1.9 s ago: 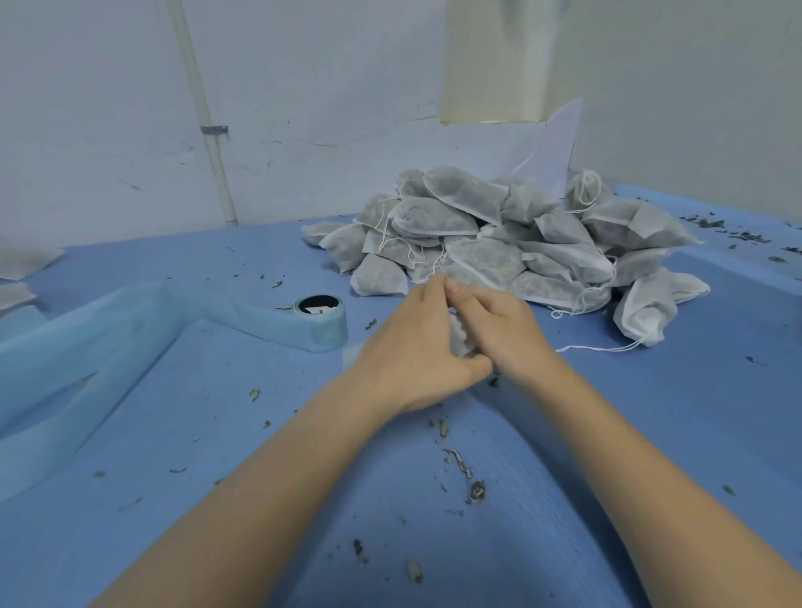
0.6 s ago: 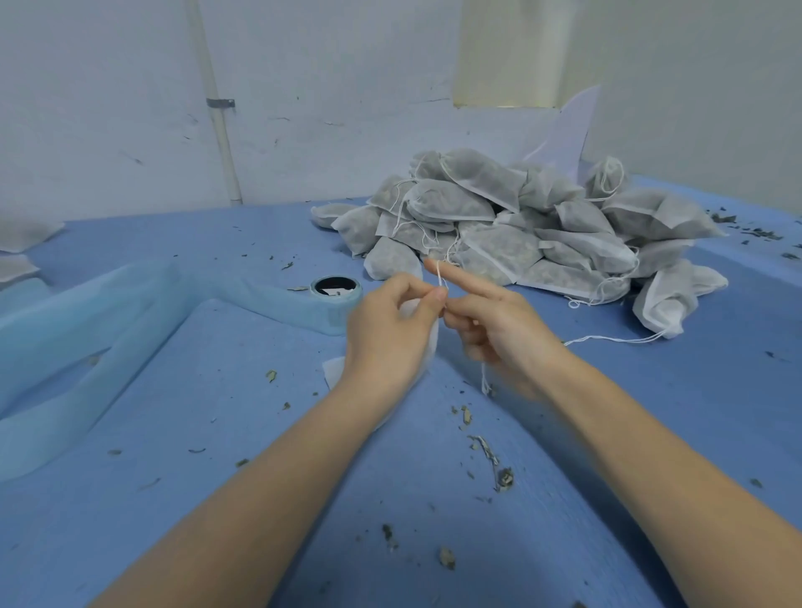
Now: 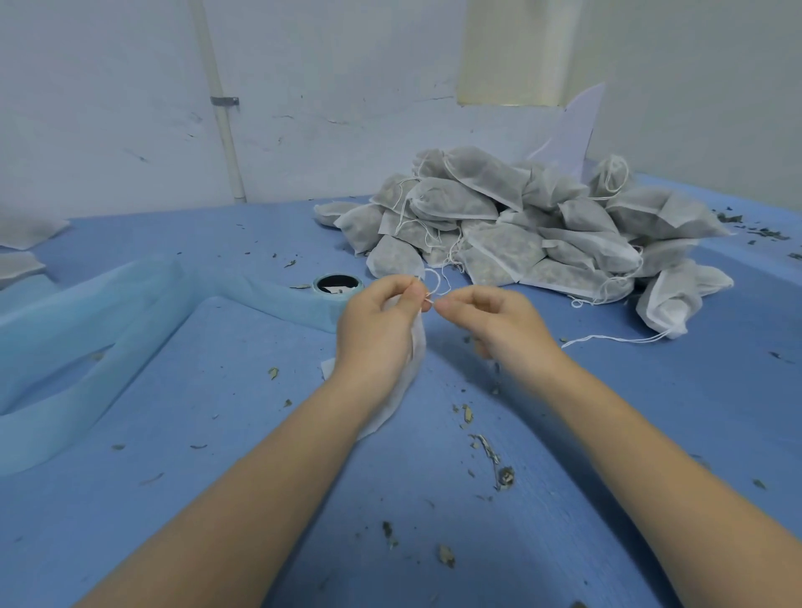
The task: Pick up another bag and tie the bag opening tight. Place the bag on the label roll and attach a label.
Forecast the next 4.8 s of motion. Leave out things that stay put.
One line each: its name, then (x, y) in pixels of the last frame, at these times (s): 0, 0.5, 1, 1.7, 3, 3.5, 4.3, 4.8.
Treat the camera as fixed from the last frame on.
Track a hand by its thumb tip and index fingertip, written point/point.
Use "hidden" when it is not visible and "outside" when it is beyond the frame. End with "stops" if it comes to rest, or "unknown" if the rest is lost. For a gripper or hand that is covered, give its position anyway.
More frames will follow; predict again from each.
white drawstring herb bag: (403, 374) (314, 367) (320, 370) (315, 376) (473, 324) (441, 329) (297, 256) (313, 262)
left hand: (419, 286)/(433, 297) (428, 306)/(426, 313) (428, 306)/(433, 312) (426, 295)/(429, 297) (457, 320)/(466, 318) (442, 289)/(450, 302) (263, 250)/(271, 255) (278, 245)/(283, 269)
right hand: (435, 304)/(436, 310) (443, 300)/(441, 314) (450, 301)/(448, 305) (439, 283)/(440, 296) (504, 254)/(506, 252) (450, 301)/(455, 300) (333, 326)/(358, 267) (304, 329)/(335, 276)

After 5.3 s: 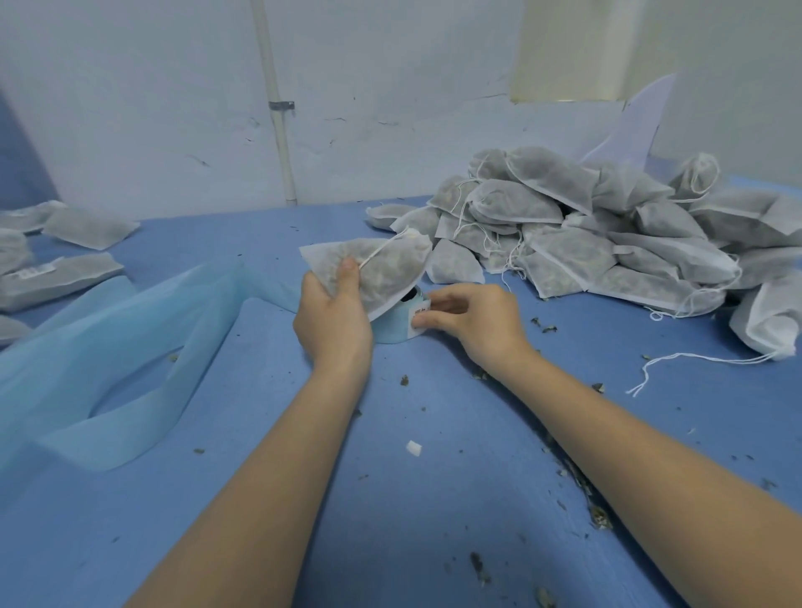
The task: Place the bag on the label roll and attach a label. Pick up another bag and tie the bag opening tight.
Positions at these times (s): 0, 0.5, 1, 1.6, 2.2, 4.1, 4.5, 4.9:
white drawstring herb bag: (380, 268) (384, 271) (423, 267) (457, 284) (433, 284) hidden hidden hidden
white drawstring herb bag: (767, 318) (767, 318) (767, 318) (767, 318) (767, 318) hidden (525, 293) (578, 325)
left hand: (341, 256)/(346, 284) (347, 254)/(346, 278) (417, 264)/(413, 282) (467, 296)/(464, 282) (407, 257)/(411, 290) (707, 306)/(726, 326) (635, 312)/(641, 333) (611, 352)/(593, 267)
right hand: (412, 323)/(416, 304) (385, 358)/(408, 349) (434, 280)/(445, 268) (463, 257)/(465, 255) (436, 282)/(491, 251) (744, 264)/(714, 279) (600, 287)/(603, 288) (587, 292)/(594, 276)

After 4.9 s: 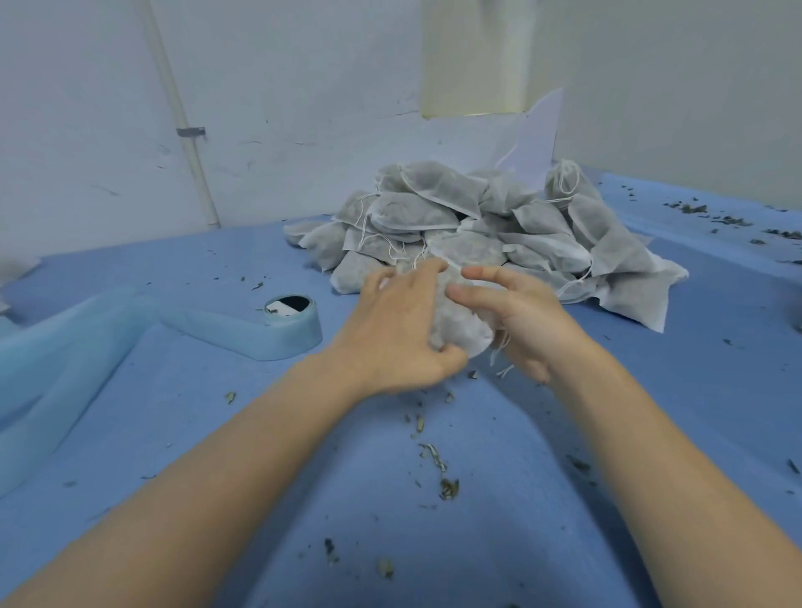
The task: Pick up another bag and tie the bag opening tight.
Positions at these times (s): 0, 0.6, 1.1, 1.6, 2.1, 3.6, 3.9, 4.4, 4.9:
white drawstring herb bag: (459, 320) (417, 361) (275, 371) (277, 377) (274, 380) (277, 384) (271, 386) (271, 386) (385, 404)
left hand: (461, 340)/(450, 267) (451, 357)/(438, 283) (401, 308)/(399, 326) (391, 306)/(386, 317) (375, 299)/(386, 319) (389, 318)/(396, 309) (392, 310)/(395, 304) (384, 295)/(391, 299) (356, 289)/(365, 292)
right hand: (445, 289)/(454, 274) (406, 333)/(429, 357) (438, 311)/(446, 347) (408, 328)/(372, 289) (389, 322)/(380, 309) (403, 316)/(396, 319) (400, 314)/(398, 318) (392, 296)/(386, 313) (378, 296)/(389, 308)

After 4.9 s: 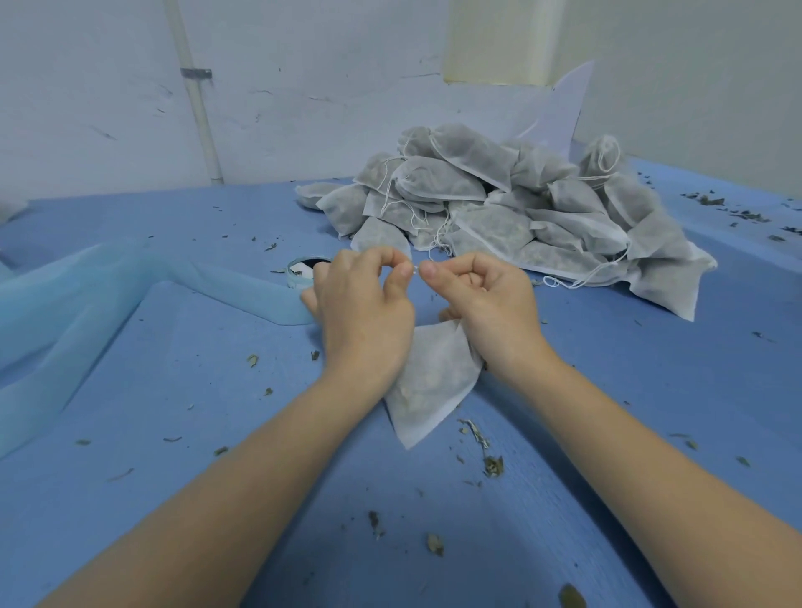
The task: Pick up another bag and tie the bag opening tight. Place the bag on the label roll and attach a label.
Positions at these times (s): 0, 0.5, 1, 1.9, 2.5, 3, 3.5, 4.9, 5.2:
white drawstring herb bag: (432, 376) (455, 321) (426, 309) (318, 219) (313, 240) (313, 242) (314, 242) (358, 244) (349, 249)
label roll with blue backing strip: (305, 283) (305, 283) (305, 283) (305, 283) (310, 289) (317, 294) (316, 293) hidden hidden
left hand: (395, 253)/(403, 258) (431, 254)/(409, 272) (415, 276)/(430, 285) (292, 199)/(299, 220) (281, 213)/(278, 235) (277, 219)/(270, 245) (279, 220)/(271, 248) (390, 272)/(375, 255) (353, 226)/(347, 245)
right hand: (419, 262)/(429, 277) (478, 235)/(483, 239) (442, 267)/(443, 270) (333, 304)/(350, 255) (273, 303)/(309, 270) (332, 298)/(338, 275) (321, 306)/(340, 310) (371, 221)/(374, 224) (358, 253)/(400, 228)

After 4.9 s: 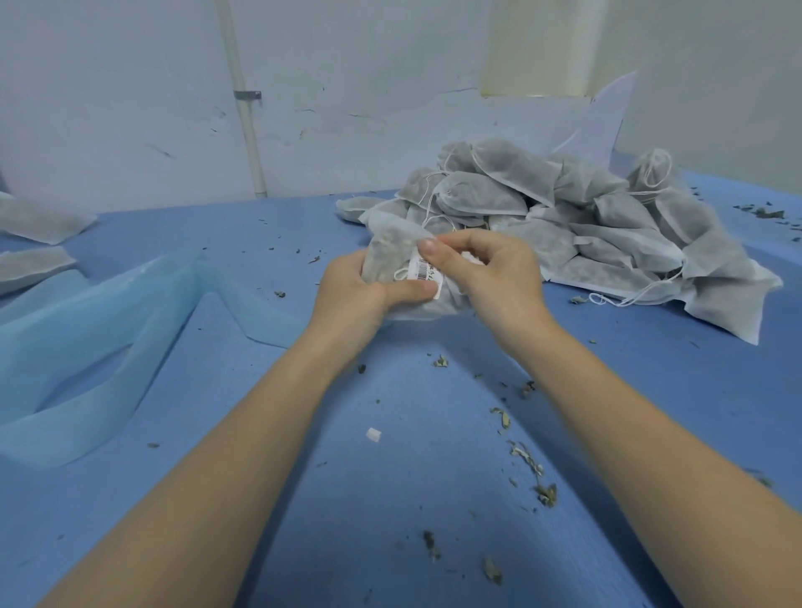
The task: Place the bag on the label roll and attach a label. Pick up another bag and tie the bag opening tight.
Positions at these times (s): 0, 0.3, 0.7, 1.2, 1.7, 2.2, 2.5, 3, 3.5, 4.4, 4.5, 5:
white drawstring herb bag: (407, 261) (398, 266) (18, 103) hidden hidden hidden hidden hidden hidden hidden hidden hidden
white drawstring herb bag: (517, 260) (517, 260) (517, 260) (517, 260) (526, 243) (519, 306) (484, 314) (418, 322) (379, 346) (375, 350) (373, 352) (362, 357)
left hand: (439, 289)/(424, 272) (404, 243)/(396, 261) (319, 195)/(327, 197) (473, 285)/(495, 292) (508, 268)/(499, 270) (477, 266)/(480, 271) (422, 253)/(434, 270) (539, 340)/(503, 265) (508, 296)/(490, 308) (480, 281)/(489, 284) (477, 279)/(482, 283) (466, 273)/(470, 289)
right hand: (421, 239)/(423, 241) (407, 269)/(447, 244) (281, 170)/(268, 188) (487, 233)/(462, 248) (572, 247)/(552, 254) (531, 251)/(519, 245) (521, 256)/(525, 304) (497, 268)/(514, 326) (506, 261)/(503, 293) (518, 290)/(503, 280) (502, 287)/(480, 268) (484, 312)/(441, 267)

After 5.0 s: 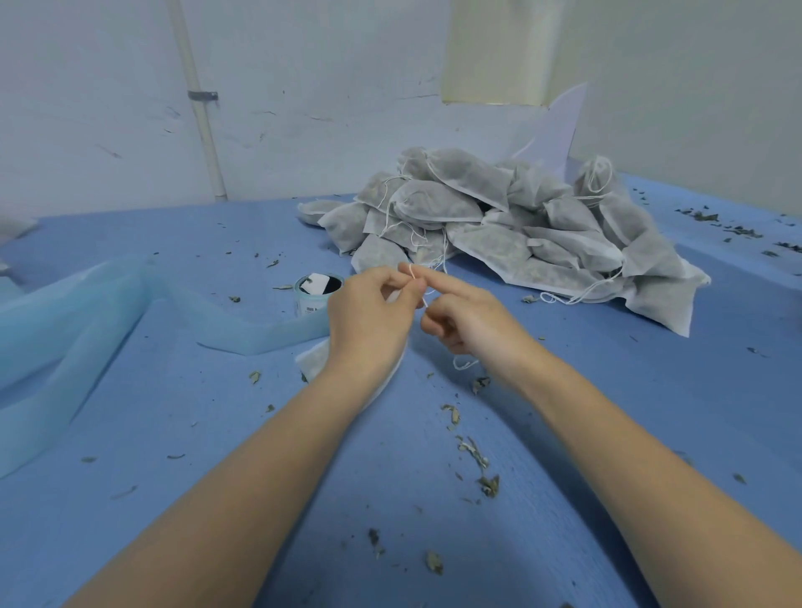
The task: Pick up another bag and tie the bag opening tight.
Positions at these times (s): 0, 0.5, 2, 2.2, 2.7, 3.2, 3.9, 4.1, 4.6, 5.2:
white drawstring herb bag: (315, 360) (311, 364) (318, 364) (322, 367) (317, 362) (317, 359) (449, 339) (453, 335) (419, 327) (350, 245)
left hand: (418, 275)/(422, 290) (399, 274)/(405, 284) (420, 293)/(426, 289) (424, 290)/(436, 274) (420, 292)/(420, 297) (418, 257)/(430, 272) (431, 261)/(405, 285) (454, 306)/(442, 311) (430, 268)/(438, 290) (329, 218)/(322, 233)
right hand: (437, 313)/(394, 269) (415, 295)/(435, 282) (434, 298)/(435, 303) (439, 293)/(443, 298) (434, 295)/(430, 301) (428, 267)/(422, 273) (487, 253)/(495, 262) (507, 261)/(512, 270) (424, 286)/(427, 290) (408, 281)/(400, 267)

